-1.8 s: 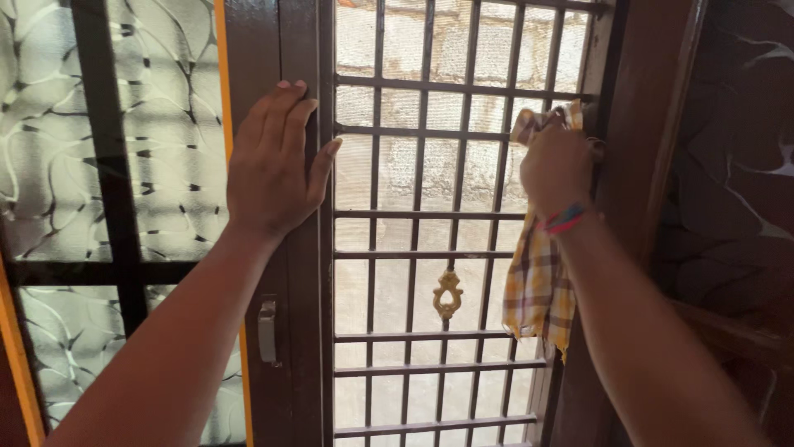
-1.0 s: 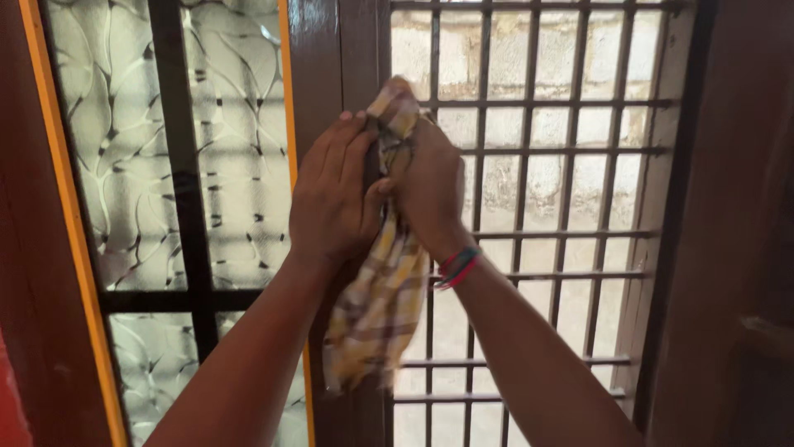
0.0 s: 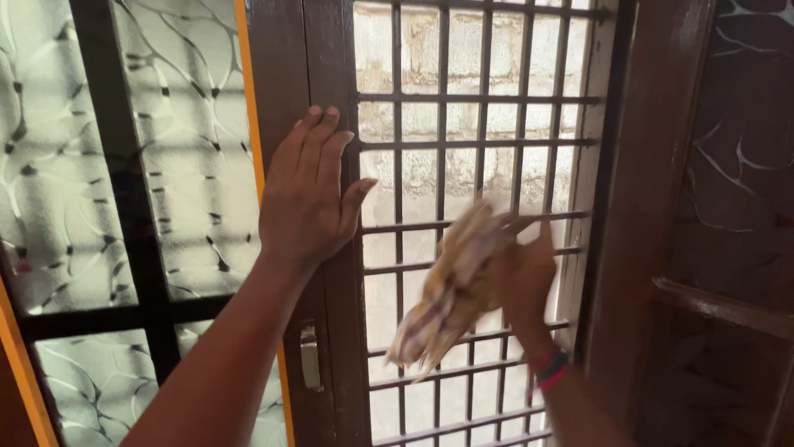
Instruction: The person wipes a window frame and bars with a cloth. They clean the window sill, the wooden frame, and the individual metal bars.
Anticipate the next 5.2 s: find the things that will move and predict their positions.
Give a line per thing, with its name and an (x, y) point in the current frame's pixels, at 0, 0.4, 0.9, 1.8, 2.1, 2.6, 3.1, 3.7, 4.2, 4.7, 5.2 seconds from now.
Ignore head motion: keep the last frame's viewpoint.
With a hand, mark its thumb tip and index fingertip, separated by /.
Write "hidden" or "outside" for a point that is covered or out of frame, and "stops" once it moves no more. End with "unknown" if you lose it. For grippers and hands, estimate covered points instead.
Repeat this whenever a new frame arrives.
yellow and purple checked cloth: (457, 283) (526, 246) (421, 304) (541, 276) (490, 308) (519, 336) (423, 397) (494, 383) outside outside outside
left hand: (373, 175)/(344, 133) (377, 173)/(349, 134) (374, 172)/(347, 133) (372, 169)/(344, 138) (382, 170)/(352, 139) (342, 329)/(301, 312) (329, 357)/(315, 363) (305, 388)/(296, 382) outside outside outside
right hand: (449, 263)/(469, 235) (451, 223)/(456, 211) (411, 273)/(406, 266) (508, 281)/(513, 282) (521, 299)/(504, 287) (502, 354)/(541, 326) (427, 418)/(438, 387) (492, 402)/(500, 387) outside outside outside

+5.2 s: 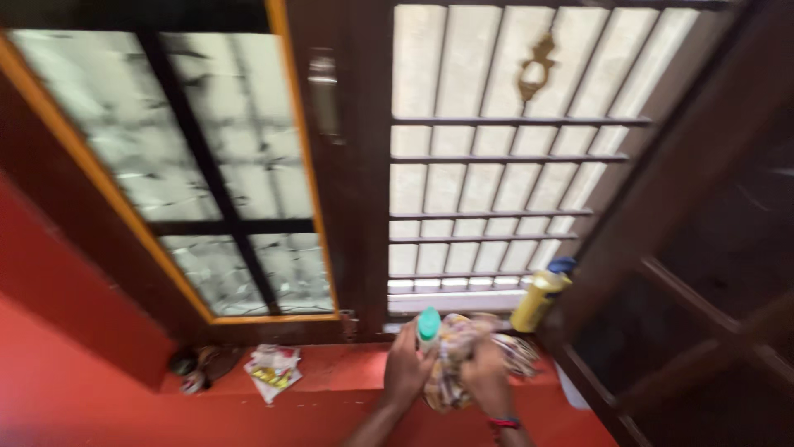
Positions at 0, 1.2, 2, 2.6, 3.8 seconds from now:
yellow and purple checked cloth: (462, 355) (558, 259) (475, 154) (417, 157) (523, 132)
white bottle with green cap: (428, 334) (468, 314) (434, 318) (438, 321) (441, 323)
left hand: (437, 347)/(421, 315) (468, 327)/(468, 305) (443, 324)/(448, 307) (438, 333)/(443, 304) (419, 303)/(431, 271)
right hand: (471, 365)/(475, 353) (592, 246)/(599, 221) (474, 134)/(487, 83) (416, 124)/(406, 104) (534, 123)/(540, 73)

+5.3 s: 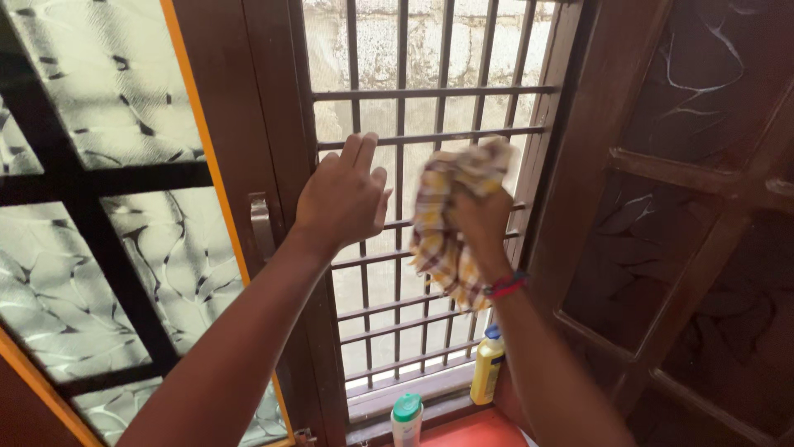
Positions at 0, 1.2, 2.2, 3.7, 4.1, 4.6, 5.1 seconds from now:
yellow and purple checked cloth: (449, 217) (449, 207) (451, 217) (440, 185) (483, 273) (437, 196) (434, 220)
right hand: (455, 185)/(455, 179) (437, 187)/(442, 180) (458, 203)/(452, 195) (418, 168)/(424, 165) (501, 256)/(496, 244) (420, 193)/(443, 176) (429, 198)/(449, 179)

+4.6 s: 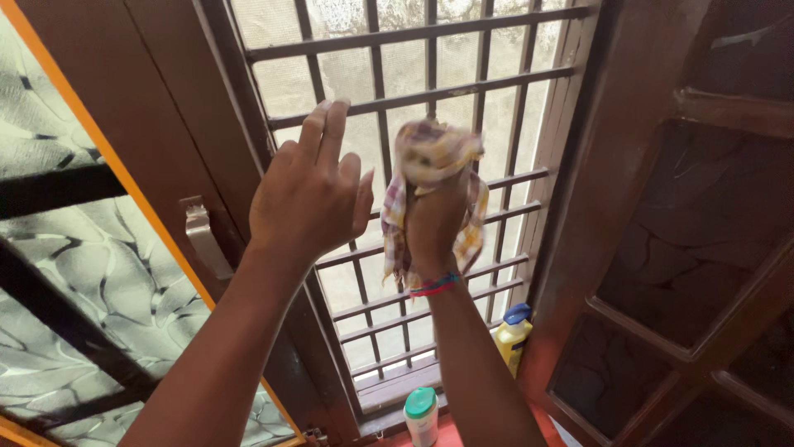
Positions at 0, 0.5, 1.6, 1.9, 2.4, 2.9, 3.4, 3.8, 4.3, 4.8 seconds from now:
yellow and purple checked cloth: (432, 174) (431, 204) (496, 224) (437, 171) (433, 159) (490, 173) (457, 237) (413, 210) (360, 29) outside
left hand: (367, 173)/(333, 175) (363, 173)/(333, 175) (365, 183)/(333, 175) (367, 182)/(332, 170) (361, 180)/(328, 174) (349, 170)/(346, 155) (312, 315)/(293, 283) (335, 318)/(323, 268) (375, 187)/(304, 81) (321, 86)/outside
right hand: (410, 171)/(438, 148) (423, 178)/(447, 151) (477, 199)/(491, 187) (397, 156)/(409, 136) (402, 126)/(412, 124) (495, 147)/(497, 124) (463, 226)/(475, 203) (401, 210)/(424, 170) (338, 119)/(302, 71) outside

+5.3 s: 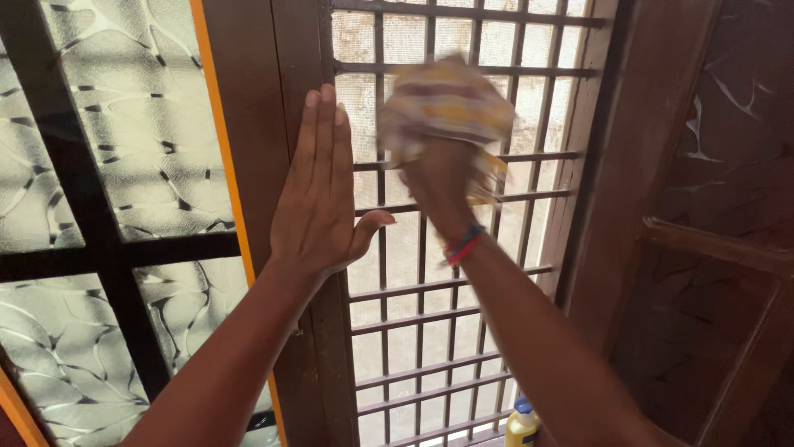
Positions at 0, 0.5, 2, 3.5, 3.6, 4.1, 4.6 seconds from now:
yellow and purple checked cloth: (447, 118) (451, 149) (531, 321) (497, 375) (474, 380) (394, 382) (419, 405)
left hand: (396, 218)/(339, 110) (408, 220)/(363, 121) (433, 325)/(412, 263) (441, 316)/(412, 277) (441, 319)/(414, 274) outside/(369, 417) outside
right hand: (399, 118)/(404, 100) (436, 166)/(443, 138) (514, 297)/(523, 278) (469, 349)/(471, 333) (444, 359)/(445, 342) (393, 366)/(382, 362) (393, 374)/(382, 367)

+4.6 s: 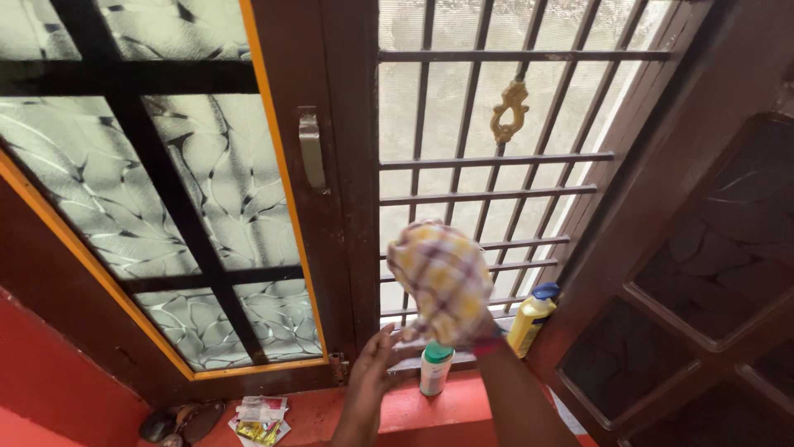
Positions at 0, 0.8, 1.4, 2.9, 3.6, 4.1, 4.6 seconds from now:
yellow and purple checked cloth: (440, 281) (478, 324) (436, 272) (450, 233) (528, 242) (531, 238) (509, 274)
left hand: (382, 336)/(397, 327) (386, 329)/(386, 296) (469, 327)/(450, 270) (458, 271)/(463, 233) (524, 245)/(518, 227) (525, 243)/(528, 225) (527, 333)/(526, 285)
right hand: (417, 251)/(408, 243) (458, 327)/(451, 305) (454, 285)/(453, 248) (517, 272)/(510, 263) (564, 298)/(551, 298) (549, 306)/(536, 305) (517, 287)/(519, 260)

